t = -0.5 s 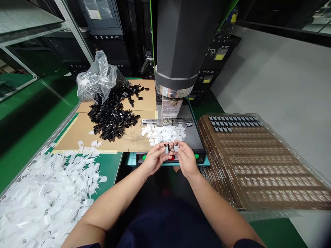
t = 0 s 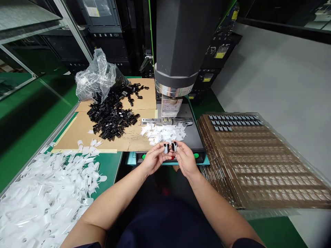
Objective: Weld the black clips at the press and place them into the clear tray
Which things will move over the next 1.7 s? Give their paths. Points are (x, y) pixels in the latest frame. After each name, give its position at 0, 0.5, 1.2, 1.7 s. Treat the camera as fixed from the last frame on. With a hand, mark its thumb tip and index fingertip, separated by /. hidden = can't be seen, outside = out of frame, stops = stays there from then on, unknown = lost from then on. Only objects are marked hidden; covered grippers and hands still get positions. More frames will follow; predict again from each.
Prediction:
black and white plastic clip: (167, 147) (163, 152) stops
left hand: (166, 147)/(168, 144) (172, 153)/(170, 148) stops
right hand: (176, 146)/(174, 142) (172, 149)/(172, 149) stops

